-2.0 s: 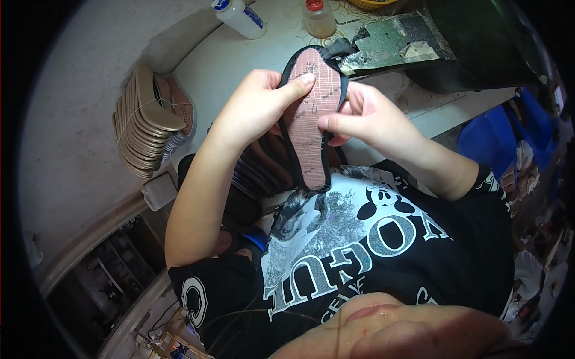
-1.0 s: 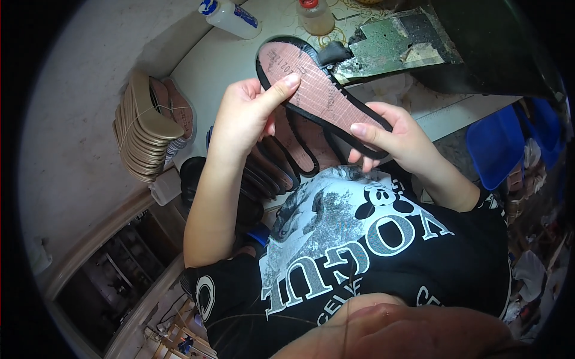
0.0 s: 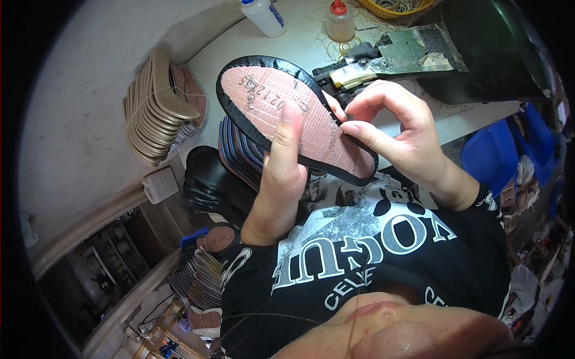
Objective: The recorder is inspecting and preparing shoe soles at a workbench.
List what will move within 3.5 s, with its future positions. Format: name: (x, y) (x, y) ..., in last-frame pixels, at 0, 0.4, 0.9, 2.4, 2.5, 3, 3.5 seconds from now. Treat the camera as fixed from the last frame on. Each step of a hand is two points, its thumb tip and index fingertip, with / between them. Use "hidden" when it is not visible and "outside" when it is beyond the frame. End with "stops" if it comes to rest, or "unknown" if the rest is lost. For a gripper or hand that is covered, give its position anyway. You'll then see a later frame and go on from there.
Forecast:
pink sole with black edging: (295, 119) (292, 120) (292, 120) (330, 109) (335, 108) (346, 96) (311, 73)
left hand: (279, 103)/(334, 103) (286, 112)/(330, 93) (313, 116)/(351, 111) (326, 97)/(309, 75) (325, 88)/(304, 70) (321, 69)/(304, 65) (274, 46)/(268, 43)
right hand: (349, 130)/(354, 113) (358, 122)/(355, 109) (353, 128)/(360, 119) (372, 160)/(357, 161) (372, 155)/(360, 163) (381, 140)/(369, 150) (350, 107)/(347, 128)

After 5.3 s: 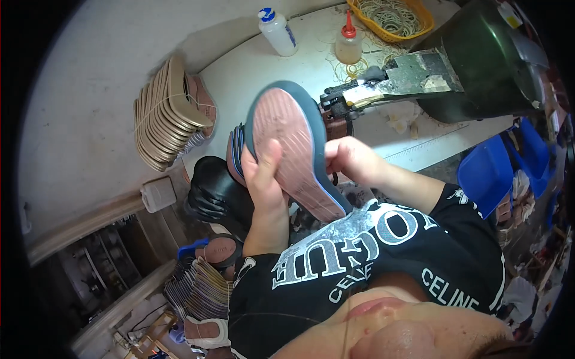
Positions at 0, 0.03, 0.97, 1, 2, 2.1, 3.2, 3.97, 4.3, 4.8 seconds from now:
pink sole with dark teal edging: (292, 151) (290, 147) (319, 133) (321, 134) (335, 137) (334, 136) (336, 143) (301, 145) (334, 166) (311, 137)
left hand: (284, 144)/(276, 118) (277, 138)/(272, 114) (311, 120)/(300, 99) (307, 115)/(299, 95) (311, 116)/(315, 97) (307, 115)/(311, 96) (304, 121)/(300, 96) (309, 142)/(277, 108) (327, 172)/(323, 119) (322, 142)/(288, 104)
right hand: (325, 169)/(308, 170) (333, 156)/(312, 166) (341, 152)/(339, 154) (344, 153)/(338, 152) (359, 164)/(360, 172) (358, 158)/(357, 164) (383, 166)/(374, 182) (339, 152)/(332, 149) (345, 178)/(334, 165) (339, 158)/(332, 156)

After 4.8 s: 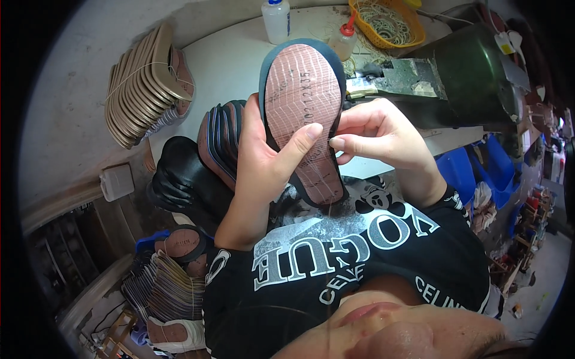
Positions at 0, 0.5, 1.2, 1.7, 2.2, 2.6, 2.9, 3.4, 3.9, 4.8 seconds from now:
pink sole with dark teal edging: (307, 121) (313, 106) (334, 100) (338, 98) (341, 100) (340, 98) (338, 91) (343, 90) (327, 90) (316, 93)
left hand: (321, 127)/(285, 86) (327, 77)/(300, 60) (322, 62)/(291, 65) (311, 65)/(299, 71) (319, 77)/(316, 75) (328, 79)/(319, 75) (320, 71)/(315, 72) (340, 83)/(340, 48) (336, 92)/(328, 75) (329, 90)/(317, 82)
right hand: (334, 145)/(324, 144) (334, 162)/(327, 163) (360, 132)/(347, 141) (370, 130)/(354, 138) (370, 145)/(357, 148) (376, 143)/(363, 147) (375, 130)/(360, 135) (359, 108)/(343, 117) (355, 97)/(334, 102) (359, 95)/(331, 99)

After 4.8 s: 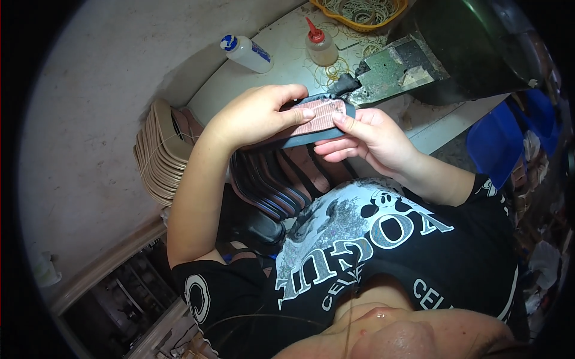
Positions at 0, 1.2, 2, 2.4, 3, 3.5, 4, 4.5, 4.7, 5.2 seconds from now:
pink sole with dark teal edging: (301, 124) (341, 138) (320, 117) (312, 104) (307, 114) (314, 142) (335, 144) (335, 127) (334, 117) (284, 147)
left hand: (312, 116)/(304, 106) (324, 97)/(301, 129) (323, 100)/(312, 93) (305, 89)/(276, 62) (303, 109)/(294, 100) (317, 122)/(300, 126) (334, 129)/(320, 145) (324, 117)/(299, 135) (314, 100)/(293, 122) (262, 155)/(282, 138)
right hand: (340, 113)/(318, 123) (354, 181)/(345, 173) (345, 143)/(329, 156) (331, 126)/(319, 136) (339, 115)/(322, 125) (325, 139)/(316, 138) (342, 158)/(331, 145) (370, 169)/(366, 171) (365, 153)/(363, 157) (321, 193)/(324, 196)

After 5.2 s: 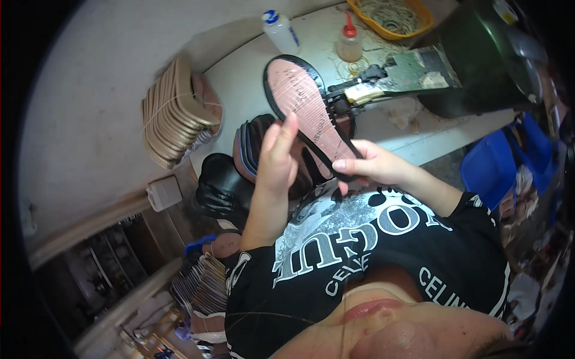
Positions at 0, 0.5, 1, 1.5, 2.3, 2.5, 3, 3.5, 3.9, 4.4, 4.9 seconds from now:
pink sole with dark teal edging: (310, 117) (281, 145) (288, 152) (255, 145) (269, 147) (277, 148) (279, 138) (273, 146) (269, 125) (275, 114) (289, 115)
left hand: (288, 118)/(308, 109) (263, 136)/(299, 152) (276, 141)/(297, 137) (283, 154)/(270, 138) (287, 160)/(294, 140) (289, 160)/(289, 134) (305, 152)/(315, 146) (279, 155)/(281, 131) (307, 137)/(302, 126) (306, 121)/(310, 116) (315, 119)/(318, 111)
right hand: (337, 168)/(338, 174) (316, 193)/(328, 196) (314, 204)/(320, 201) (306, 163)/(305, 151) (313, 156)/(318, 156) (319, 157)/(320, 156) (320, 166)/(331, 161) (318, 155)/(325, 157) (329, 144)/(333, 137) (334, 141)/(333, 130) (346, 136)/(346, 131)

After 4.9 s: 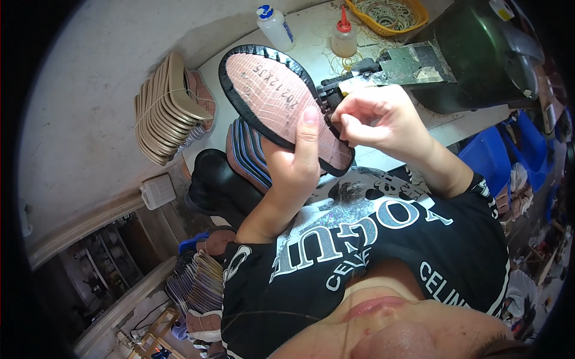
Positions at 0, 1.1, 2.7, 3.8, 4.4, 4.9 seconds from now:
pink sole with dark teal edging: (283, 108) (318, 102) (295, 132) hidden (281, 101) (281, 101)
pink sole with blue-teal edging: hidden hidden (267, 132) (316, 114) (334, 141) (330, 140)
left hand: (310, 111)/(313, 103) (320, 108)/(301, 87) (286, 152)/(273, 152) (312, 136)/(273, 106) (311, 117)/(317, 100) (316, 121)/(309, 99)
right hand: (342, 129)/(342, 124) (351, 166)/(350, 160) (318, 167)/(332, 157) (339, 149)/(323, 147) (339, 153)/(325, 150) (340, 152)/(327, 138)

